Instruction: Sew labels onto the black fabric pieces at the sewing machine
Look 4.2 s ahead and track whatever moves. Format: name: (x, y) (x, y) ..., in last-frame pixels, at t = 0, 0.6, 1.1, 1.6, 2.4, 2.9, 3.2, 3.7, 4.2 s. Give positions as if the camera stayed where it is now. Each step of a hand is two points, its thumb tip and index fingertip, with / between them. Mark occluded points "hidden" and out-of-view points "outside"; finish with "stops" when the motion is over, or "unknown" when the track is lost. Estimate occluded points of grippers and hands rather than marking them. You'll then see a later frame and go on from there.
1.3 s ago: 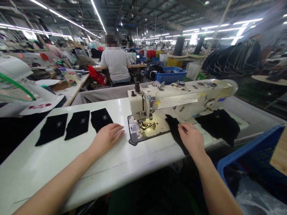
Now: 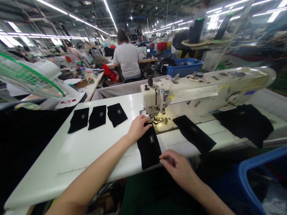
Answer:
black labeled fabric piece: (149, 146) (150, 143) (149, 142) (149, 141) (148, 128) (146, 121) (144, 117) (140, 111) (140, 110)
black labeled fabric piece: (194, 134) (194, 134) (194, 134) (194, 134) (194, 134) (194, 134) (190, 127) (192, 124) (192, 130)
small metal thread snips: (171, 162) hidden hidden hidden (162, 151) (161, 139) (186, 131) (199, 131) (207, 135)
left hand: (150, 125)/(150, 124) (151, 123)/(153, 123) (151, 123)/(152, 123) (149, 126)/(152, 124) (157, 152)/(159, 146) (154, 140)/(156, 135) (152, 133)/(155, 130) (151, 125)/(153, 122) (150, 124)/(152, 120)
right hand: (163, 161)/(161, 160) (165, 156)/(161, 158) (166, 156)/(161, 157) (167, 158)/(159, 156) (166, 150)/(157, 146) (165, 137)/(159, 134) (183, 132)/(185, 130) (195, 128)/(195, 127) (198, 129)/(197, 126)

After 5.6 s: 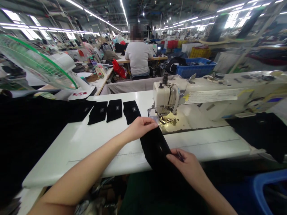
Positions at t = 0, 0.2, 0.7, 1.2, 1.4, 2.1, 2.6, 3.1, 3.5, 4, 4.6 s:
black labeled fabric piece: (157, 149) (158, 146) (159, 147) (159, 143) (159, 141) (159, 141) (159, 140) (158, 131) (157, 122) (154, 113) (151, 107)
small metal thread snips: (180, 156) (182, 160) (182, 166) hidden hidden hidden hidden hidden (169, 144) (168, 141) (168, 138)
left hand: (158, 125)/(156, 130) (157, 121)/(155, 126) (158, 126)/(159, 127) (160, 124)/(161, 124) (160, 124)/(161, 123) (159, 123)/(161, 122) (159, 128)/(162, 126) (164, 159)/(169, 153) (163, 145)/(167, 141) (160, 131)/(163, 129) (158, 123)/(161, 121)
right hand: (168, 155)/(166, 159) (170, 155)/(168, 152) (173, 161)/(169, 159) (178, 161)/(168, 155) (175, 159)/(170, 157) (174, 158)/(168, 158) (175, 161)/(168, 158) (176, 159)/(168, 153) (171, 144)/(165, 141) (166, 131)/(162, 129) (170, 138)/(165, 133)

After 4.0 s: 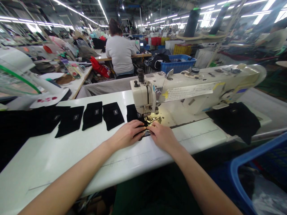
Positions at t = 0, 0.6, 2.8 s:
black labeled fabric piece: (135, 115) (132, 109) hidden
small metal thread snips: (154, 142) (153, 139) (216, 181)
translucent plastic bag: (265, 191) (265, 191) outside
left hand: (144, 134)/(147, 130) (142, 125)/(145, 122) (247, 204)/(227, 187)
right hand: (151, 132)/(147, 130) (156, 139)/(150, 134) outside

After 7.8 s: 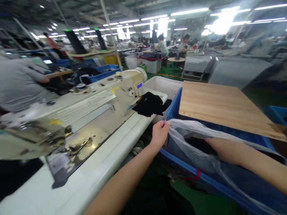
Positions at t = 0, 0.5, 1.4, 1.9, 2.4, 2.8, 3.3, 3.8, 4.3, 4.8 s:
black labeled fabric piece: hidden (6, 182) (6, 182) (6, 182) (6, 182) (6, 182) outside (13, 183) outside outside
stack of black fabric pieces: (201, 146) (170, 141) (117, 132) (104, 130) (101, 137) stops
small metal thread snips: (163, 124) (140, 139) outside (70, 203) (75, 188) hidden hidden hidden hidden hidden
translucent plastic bag: (215, 152) (198, 155) (158, 162) stops
left hand: (169, 124)/(166, 130) (148, 137)/(155, 149) (69, 213)/(88, 196) (64, 208)/(83, 198) (80, 182)/(95, 179) (94, 209)/(101, 194) (9, 208)/(19, 196) (18, 205)/(26, 199) outside outside

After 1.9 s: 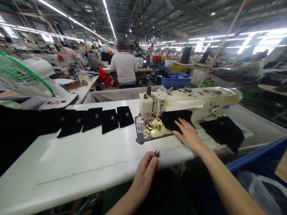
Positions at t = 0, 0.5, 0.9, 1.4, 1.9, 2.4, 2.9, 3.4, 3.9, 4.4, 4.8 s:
black labeled fabric piece: (109, 121) (109, 121) (109, 121) (109, 121) (109, 121) (106, 125) hidden hidden hidden hidden hidden
black labeled fabric piece: (125, 116) (125, 116) (125, 116) (123, 117) (123, 118) (114, 124) (94, 123) (73, 127) (52, 121) (57, 120) (57, 120)
small metal thread snips: (156, 155) (169, 151) hidden hidden hidden hidden hidden hidden hidden (67, 144) hidden
left hand: (158, 156)/(159, 160) (177, 150)/(179, 156) (164, 173)/(169, 168) (124, 129)/(126, 127) (125, 131)/(126, 131) (110, 138)/(112, 138) (89, 133)/(92, 133) (65, 140)/(68, 138) (38, 136)/(45, 136) (78, 139)/(85, 130) (113, 155)/(120, 147)
right hand: (174, 130)/(175, 123) (172, 145)/(167, 146) (182, 124)/(182, 125) (127, 127)/(124, 128) (113, 110)/(116, 107) (105, 116)/(108, 113) (90, 115)/(93, 111) (75, 117)/(77, 114) (61, 112)/(64, 108) (61, 144)/(66, 143) (184, 125)/(181, 125)

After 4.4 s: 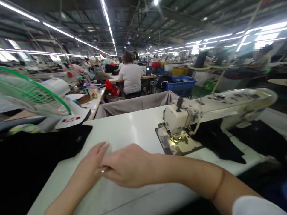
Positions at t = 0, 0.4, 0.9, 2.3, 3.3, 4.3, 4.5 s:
black labeled fabric piece: hidden hidden (213, 132) (206, 168) (180, 168) stops
small metal thread snips: (104, 171) hidden hidden (251, 164) (218, 199) (215, 200) (214, 200)
left hand: (103, 158)/(108, 147) (147, 176)/(151, 166) (196, 196)/(201, 183) (187, 153)/(182, 153) (173, 142)/(174, 142) stops
right hand: (100, 173)/(101, 169) (221, 134)/(214, 134) (211, 120)/(210, 119) (234, 162)/(234, 166) (208, 187)/(199, 183) stops

